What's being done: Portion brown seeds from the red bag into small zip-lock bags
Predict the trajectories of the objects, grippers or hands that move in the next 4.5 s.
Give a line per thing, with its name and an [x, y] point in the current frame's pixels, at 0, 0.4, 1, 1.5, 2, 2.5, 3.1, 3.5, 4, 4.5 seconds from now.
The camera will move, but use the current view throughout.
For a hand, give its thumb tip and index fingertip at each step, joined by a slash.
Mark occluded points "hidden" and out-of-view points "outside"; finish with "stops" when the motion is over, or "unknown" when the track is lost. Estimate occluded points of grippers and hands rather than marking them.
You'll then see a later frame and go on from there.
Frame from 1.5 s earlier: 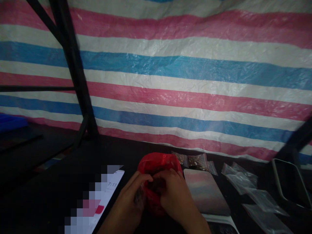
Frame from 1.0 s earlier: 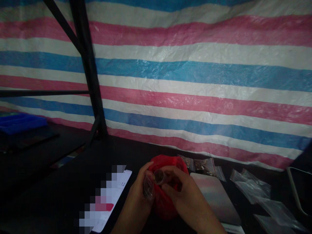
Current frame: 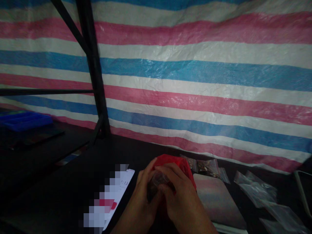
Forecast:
small clear zip-lock bag of seeds: [155, 185] [155, 185] [148, 174] [175, 177] [178, 189] [175, 189] [192, 186] [202, 190] [225, 198] [228, 199]
small clear plastic scoop cup: [162, 180] [165, 180] hidden hidden hidden hidden hidden hidden hidden [184, 176]
left hand: [159, 184]/[154, 160] [159, 186]/[162, 176] [152, 173]/[145, 160] [176, 180]/[162, 162] [169, 188]/[174, 184] [167, 186]/[167, 181] [181, 176]/[181, 176] [191, 176]/[187, 178] [184, 174]/[181, 176] [191, 188]/[195, 189]
right hand: [165, 185]/[150, 169] [166, 187]/[153, 174] [172, 179]/[166, 174] [182, 172]/[176, 172] [180, 172]/[174, 174] [173, 172]/[169, 174] [193, 177]/[193, 185] [197, 178]/[195, 186] [226, 179]/[222, 181] [245, 178]/[236, 178]

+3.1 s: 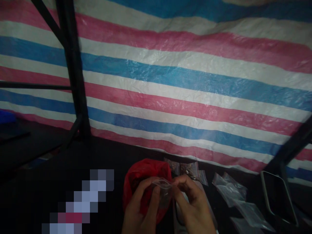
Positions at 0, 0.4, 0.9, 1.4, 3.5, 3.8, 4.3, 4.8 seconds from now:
small clear zip-lock bag of seeds: [164, 194] [174, 196] [199, 202] [201, 203] [147, 192] [157, 190] [190, 205] [190, 205]
left hand: [157, 183]/[158, 182] [167, 182]/[165, 184] [162, 180]/[160, 182] [167, 194]/[171, 195] unknown
right hand: [168, 183]/[169, 191] [174, 183]/[172, 191] [203, 183]/[200, 184] [220, 181]/[213, 181] [149, 179]/[146, 175] [160, 179]/[161, 174] [204, 183]/[202, 178] [211, 181]/[206, 180]

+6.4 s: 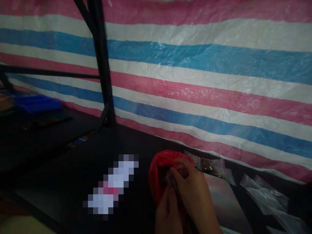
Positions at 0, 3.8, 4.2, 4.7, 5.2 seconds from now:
small clear zip-lock bag of seeds: [172, 181] [176, 178] [212, 199] stops
left hand: [170, 183]/[172, 181] [176, 179]/[172, 173] [186, 190]/[188, 173] [192, 188]/[188, 179] [192, 188]/[187, 181]
right hand: [173, 169]/[170, 163] [175, 162]/[175, 159] [229, 184]/[227, 180] [259, 190]/[251, 187] [241, 184]/[232, 181]

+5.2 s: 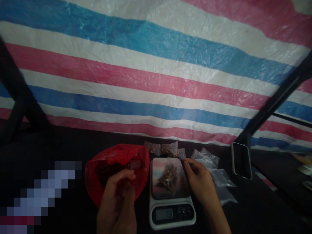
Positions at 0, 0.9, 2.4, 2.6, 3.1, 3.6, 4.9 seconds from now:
small clear zip-lock bag of seeds: [169, 179] [164, 179] [147, 182] [145, 182] [146, 182] [143, 182] [140, 179]
right hand: [185, 161]/[182, 160] [171, 165]/[171, 170] [141, 171]/[148, 162] [139, 171]/[146, 160] [138, 170]/[147, 161] [136, 170]/[145, 161] [128, 166]/[138, 154]

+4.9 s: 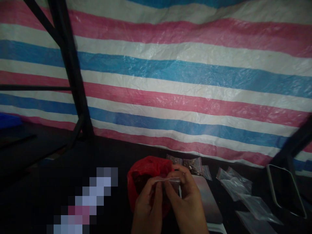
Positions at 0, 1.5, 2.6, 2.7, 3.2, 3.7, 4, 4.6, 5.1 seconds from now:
right hand: [164, 178]/[170, 167] [171, 178]/[176, 166] [170, 177]/[174, 166] [170, 177]/[173, 167] [166, 177]/[172, 165] [167, 176]/[171, 165] stops

